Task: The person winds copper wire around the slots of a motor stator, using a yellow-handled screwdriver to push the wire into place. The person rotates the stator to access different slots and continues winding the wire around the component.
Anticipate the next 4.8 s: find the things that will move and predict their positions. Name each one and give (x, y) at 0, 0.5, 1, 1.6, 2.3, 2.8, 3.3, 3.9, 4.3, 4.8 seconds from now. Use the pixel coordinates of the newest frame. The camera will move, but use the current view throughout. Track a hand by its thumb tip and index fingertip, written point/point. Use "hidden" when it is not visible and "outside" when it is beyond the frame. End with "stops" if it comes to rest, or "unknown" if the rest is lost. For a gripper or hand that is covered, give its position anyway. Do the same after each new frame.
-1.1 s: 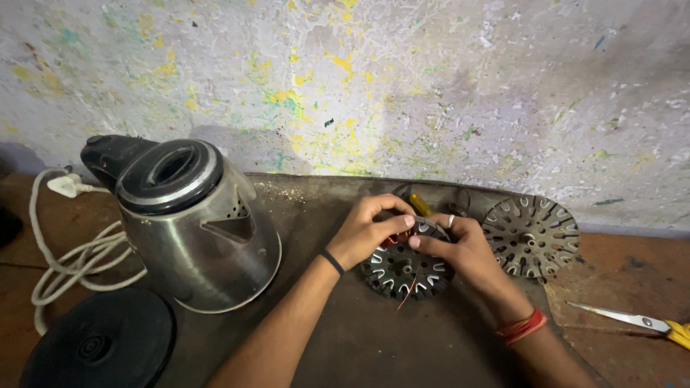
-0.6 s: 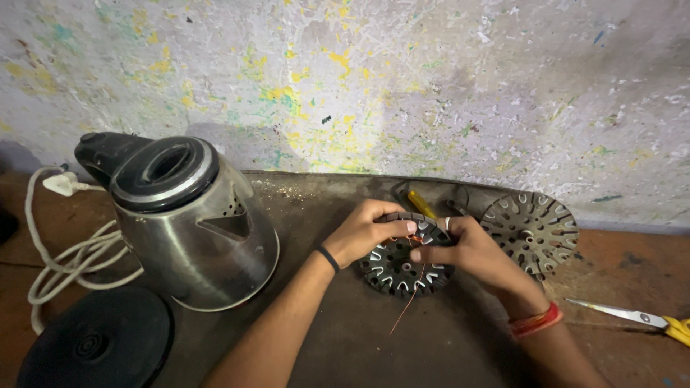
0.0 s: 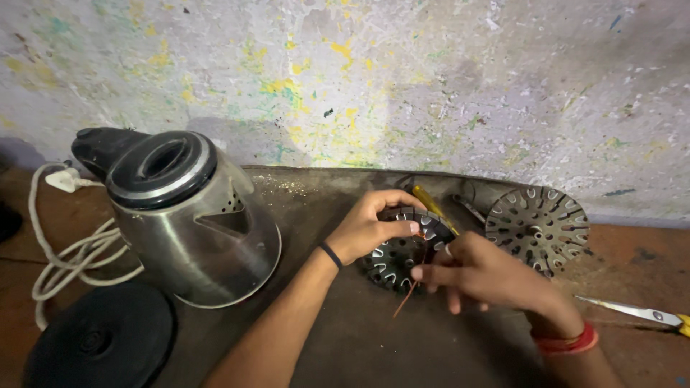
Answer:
motor stator with copper windings: (409, 253) (411, 252) (410, 253) (409, 252) (406, 258) (388, 258) (357, 251) (361, 252) (369, 255) (362, 260)
yellow-handled screwdriver: (445, 222) (445, 222) (445, 222) (445, 222) (456, 226) (512, 166) (489, 217) (481, 218) (487, 219) (495, 252)
copper wire: (411, 290) (419, 324) (414, 272) (374, 294) hidden hidden (318, 324) (316, 329) (315, 332) (314, 336)
left hand: (416, 228)/(421, 212) (418, 232)/(424, 217) (421, 235)/(425, 214) (424, 236)/(422, 215) (405, 198)/(396, 219) (377, 199)/(384, 218) (373, 196)/(379, 222) (380, 196)/(382, 221) (388, 201)/(388, 226) (385, 205)/(384, 226)
right hand: (416, 273)/(434, 293) (419, 317)/(430, 329) (389, 367)/(394, 369) (464, 221)/(467, 240) (475, 253)/(479, 251) (462, 203)/(463, 199) (429, 226)/(430, 217) (425, 226)/(427, 221) (432, 227)/(435, 223) (424, 244)/(431, 242)

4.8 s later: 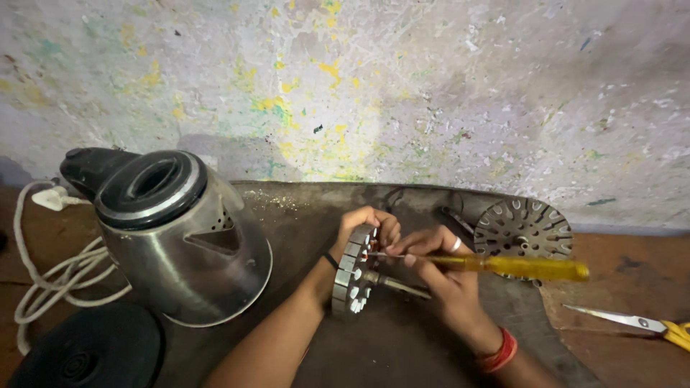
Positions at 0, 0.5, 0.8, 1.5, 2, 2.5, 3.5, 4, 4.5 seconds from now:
motor stator with copper windings: (354, 272) (354, 271) (356, 272) (354, 273) (354, 273) (359, 268) (390, 273) stops
yellow-handled screwdriver: (478, 263) (479, 261) (479, 265) (484, 264) (481, 280) (524, 287) (439, 216) stops
copper wire: (306, 350) (306, 350) (307, 351) hidden hidden hidden (401, 264) (395, 260) (395, 267)
left hand: (375, 217)/(375, 237) (376, 216)/(374, 237) (377, 216)/(375, 237) (376, 216)/(375, 237) (379, 218)/(377, 238) (376, 216)/(376, 236) (385, 220)/(370, 233) (400, 230)/(392, 227) (397, 229)/(403, 224)
right hand: (414, 255)/(420, 253) (416, 254)/(421, 251) (417, 254)/(422, 253) (419, 256)/(424, 253) (412, 259)/(417, 260) (446, 246)/(449, 246) (424, 251)/(419, 231) (421, 242)/(416, 234) (417, 261)/(411, 239)

